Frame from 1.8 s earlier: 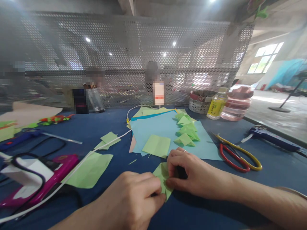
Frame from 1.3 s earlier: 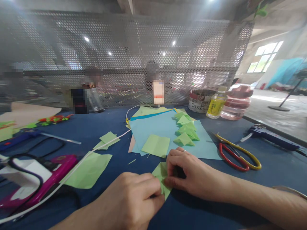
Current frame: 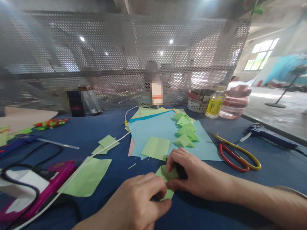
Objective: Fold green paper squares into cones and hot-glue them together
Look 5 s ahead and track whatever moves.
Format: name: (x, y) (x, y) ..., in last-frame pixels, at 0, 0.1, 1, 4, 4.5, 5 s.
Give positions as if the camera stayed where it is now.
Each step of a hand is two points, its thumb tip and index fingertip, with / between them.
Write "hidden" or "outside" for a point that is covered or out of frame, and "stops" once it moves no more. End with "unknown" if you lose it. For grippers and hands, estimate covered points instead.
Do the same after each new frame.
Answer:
green origami paper: (166, 180) (165, 179) (167, 176) (158, 186) stops
left hand: (160, 204)/(170, 211) (164, 203)/(166, 208) (167, 196)/(161, 201) unknown
right hand: (170, 184)/(170, 174) (172, 180)/(170, 172) (173, 161)/(166, 157) (170, 189)/(175, 189) (176, 183)/(172, 178) (170, 176)/(162, 185)

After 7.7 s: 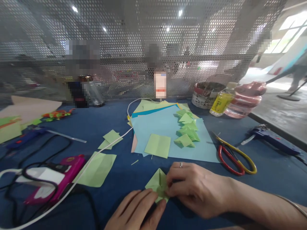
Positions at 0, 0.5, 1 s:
right hand: (180, 192)/(167, 201) (175, 202)/(170, 203) (179, 177)/(161, 181)

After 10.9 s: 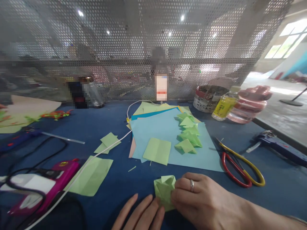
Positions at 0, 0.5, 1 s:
right hand: (178, 209)/(189, 220) (175, 177)/(166, 176) (173, 176)/(171, 181)

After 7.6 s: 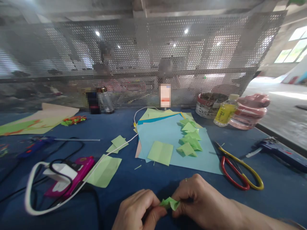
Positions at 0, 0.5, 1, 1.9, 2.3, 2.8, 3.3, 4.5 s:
green origami paper: (169, 204) (164, 196) (165, 197) (163, 197) stops
right hand: (175, 212)/(171, 220) (169, 202)/(163, 201) (174, 193)/(173, 196) (174, 192)/(161, 186) (173, 193)/(161, 184) (175, 193)/(168, 194) (172, 193)/(167, 197) (172, 192)/(168, 202)

